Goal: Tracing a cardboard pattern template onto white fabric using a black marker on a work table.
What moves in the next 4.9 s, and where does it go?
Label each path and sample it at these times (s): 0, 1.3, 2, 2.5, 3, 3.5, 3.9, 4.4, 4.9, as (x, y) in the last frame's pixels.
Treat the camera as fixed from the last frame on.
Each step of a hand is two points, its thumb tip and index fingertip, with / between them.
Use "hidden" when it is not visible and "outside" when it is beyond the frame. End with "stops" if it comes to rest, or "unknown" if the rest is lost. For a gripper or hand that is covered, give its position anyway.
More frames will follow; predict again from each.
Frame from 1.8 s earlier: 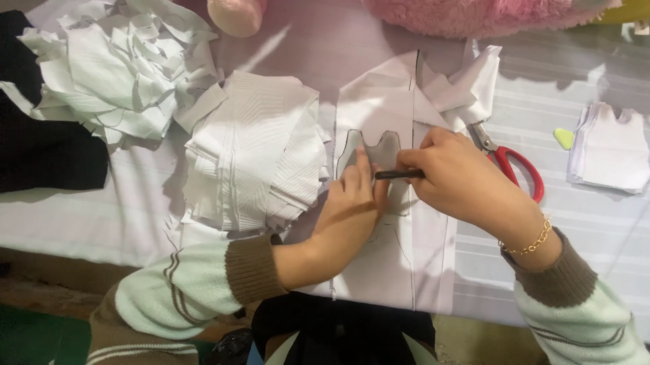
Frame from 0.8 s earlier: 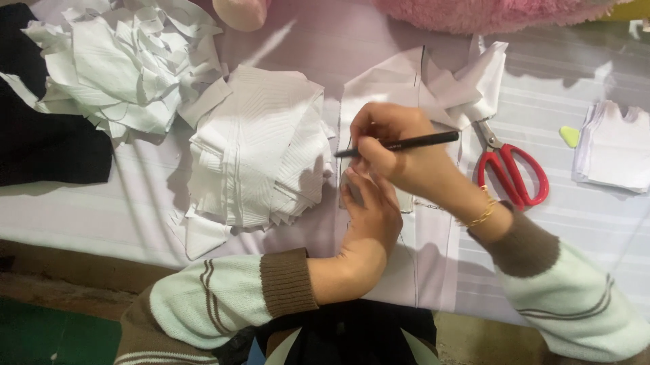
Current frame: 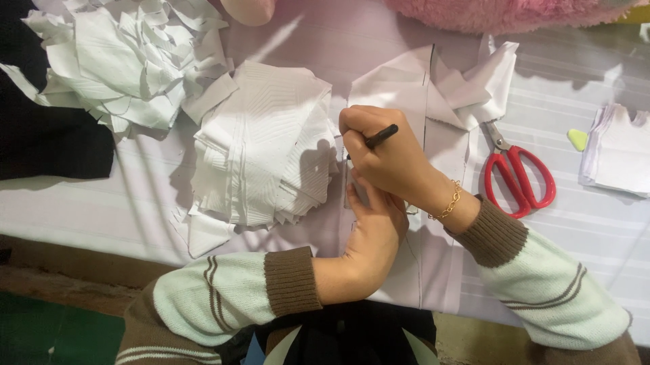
black marker pen: (374, 140) (355, 160) (348, 160) (377, 156) (511, 153) (488, 268) (418, 253) (430, 251) (429, 249)
left hand: (376, 212)/(379, 186) (353, 203)/(371, 186) (358, 212)/(370, 204) (372, 221)/(380, 219) (350, 194)/(406, 183) (352, 207)/(391, 199) (365, 202)/(378, 202) (364, 199)/(376, 202) (363, 204)/(378, 202)
right hand: (359, 130)/(351, 146) (340, 164)/(322, 176) (334, 166)/(321, 179) (348, 157)/(323, 164) (458, 127)/(478, 135) (468, 241)/(470, 251) (394, 231)/(386, 235) (406, 224)/(398, 234) (410, 226)/(400, 237)

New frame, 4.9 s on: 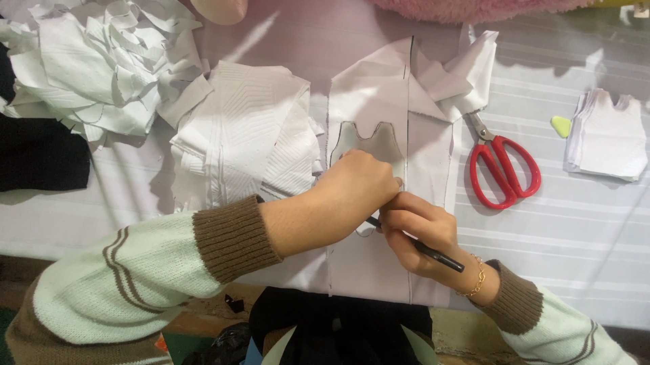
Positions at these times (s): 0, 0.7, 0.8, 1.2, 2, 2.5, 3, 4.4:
black marker pen: (414, 244) (414, 246) (414, 246) (435, 238) (451, 234) (458, 229) (478, 226) (494, 227)
left hand: (349, 202)/(364, 199) (350, 202)/(365, 198) (347, 204)/(365, 197) (349, 202)/(369, 195) (354, 206)/(366, 197) (357, 203)/(368, 198) (354, 209)/(371, 197) (351, 205)/(386, 182)
right hand: (395, 222)/(385, 234) (389, 222)/(379, 232) (389, 223)/(379, 233) (413, 213)/(405, 228) (422, 209)/(415, 226) (431, 206)/(425, 225) (446, 207)/(446, 221) (464, 202)/(464, 214)

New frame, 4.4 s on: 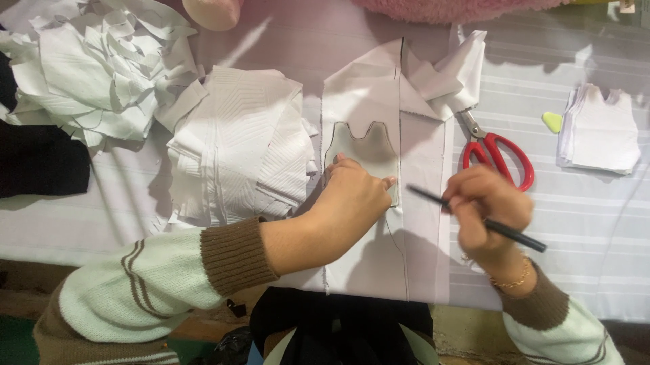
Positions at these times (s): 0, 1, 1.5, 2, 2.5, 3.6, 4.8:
black marker pen: (477, 219) (488, 117) stops
cardboard pattern template: (362, 166) (429, 129) (467, 117) (449, 161) (486, 155) (382, 256) (397, 139)
white fabric strip with traced outlines: (363, 166) (363, 166) (362, 179) (370, 216) (376, 198) (400, 145) (375, 190)
left hand: (346, 205)/(380, 181) (402, 191)/(394, 197) (345, 272)/(363, 273) (370, 355)/(369, 340) (354, 170)/(346, 168) (414, 16)/outside (335, 303)/(338, 309)
right hand: (456, 198)/(456, 209) (490, 162)/(459, 120) (488, 140)/(481, 122) (476, 182)/(477, 164) (497, 166)/(490, 157) (406, 257)/(466, 254) (430, 143)/(409, 136)

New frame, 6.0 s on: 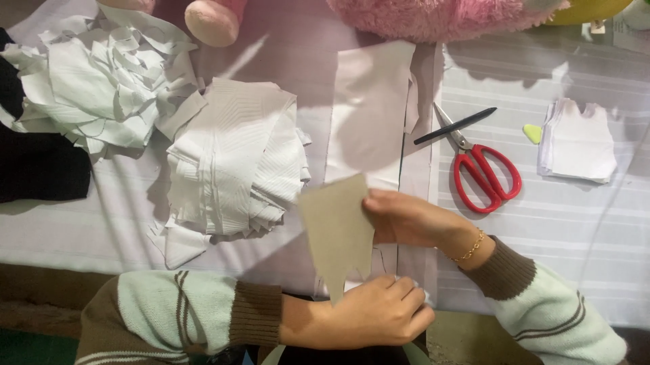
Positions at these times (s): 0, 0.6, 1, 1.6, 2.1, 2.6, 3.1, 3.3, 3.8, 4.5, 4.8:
cardboard pattern template: (338, 233) (389, 165) (414, 149) (396, 160) (394, 138) (393, 135) (404, 88) (377, 108) (406, 65) (407, 61) (427, 47)
white fabric strip with traced outlines: (366, 170) (360, 186) (363, 184) (367, 194) (369, 199) (374, 198) (380, 184) (381, 191) (401, 188) (387, 184) (386, 185)
left hand: (414, 301)/(406, 314) (392, 294)/(409, 277) (360, 257)/(323, 248) (356, 300)/(369, 238) (381, 200)/(356, 145) (364, 168)/(343, 113) (386, 213)/(384, 192) (386, 203)/(383, 175) (399, 284)/(423, 260) (368, 309)/(373, 231) (362, 199)/(348, 149)
right hand: (365, 203)/(334, 207) (420, 152)/(385, 135) (449, 148)/(426, 137) (436, 151)/(410, 142) (433, 140)/(412, 125) (435, 148)/(408, 145) (436, 111)/(417, 115) (418, 126)/(399, 129) (442, 85)/(424, 74) (435, 79)/(436, 93) (450, 76)/(448, 103)

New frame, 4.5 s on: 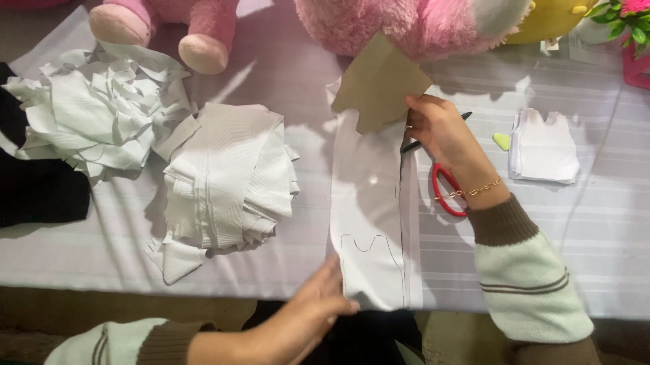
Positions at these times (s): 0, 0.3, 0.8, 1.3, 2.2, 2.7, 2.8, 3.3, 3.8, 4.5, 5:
cardboard pattern template: (381, 83) (397, 70) (372, 170) (376, 171) (370, 174) (366, 186) (366, 193) (366, 195) (367, 195) (368, 194) (370, 187)
left hand: (356, 311)/(358, 238) (345, 209)/(331, 164) (320, 133)/(337, 121) (341, 154)/(347, 124) (350, 154)/(354, 125) (346, 160)/(359, 135) (346, 163)/(360, 142) (346, 162)/(359, 147) (346, 164)/(358, 149) (345, 165)/(362, 154) (346, 167)/(352, 138)
right hand: (407, 98)/(409, 110) (419, 95)/(420, 119) (406, 173)/(391, 166) (415, 175)/(397, 165) (394, 178)/(395, 159) (397, 182)/(393, 172) (397, 183)/(394, 173) (395, 183)/(392, 176) (396, 183)/(393, 177) (391, 187)/(390, 173) (391, 182)/(390, 167)

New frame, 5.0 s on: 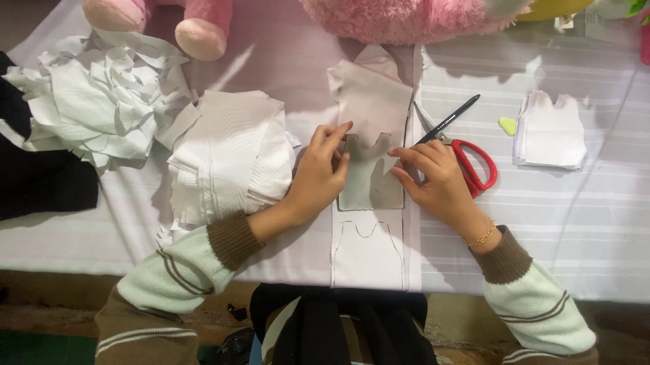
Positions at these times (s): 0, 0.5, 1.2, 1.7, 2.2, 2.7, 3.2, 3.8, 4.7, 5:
black marker pen: (448, 121) (448, 121) (448, 121) (448, 121) (448, 121) (447, 119) (440, 147) (423, 166) (449, 158) (442, 157)
left hand: (346, 155)/(352, 125) (341, 161)/(357, 128) (338, 152)/(338, 111) (362, 166)/(365, 129) (377, 195)/(380, 166) (374, 195)/(380, 169) (375, 192)/(390, 167) (373, 196)/(399, 165) (374, 193)/(396, 164) (374, 193)/(390, 173)
right hand: (392, 169)/(390, 155) (380, 187)/(384, 163) (378, 194)/(384, 168) (380, 193)/(386, 169) (382, 190)/(388, 169) (443, 142)/(432, 129) (442, 151)/(439, 139) (421, 156)/(419, 154) (437, 146)/(447, 151) (430, 147)/(436, 149)

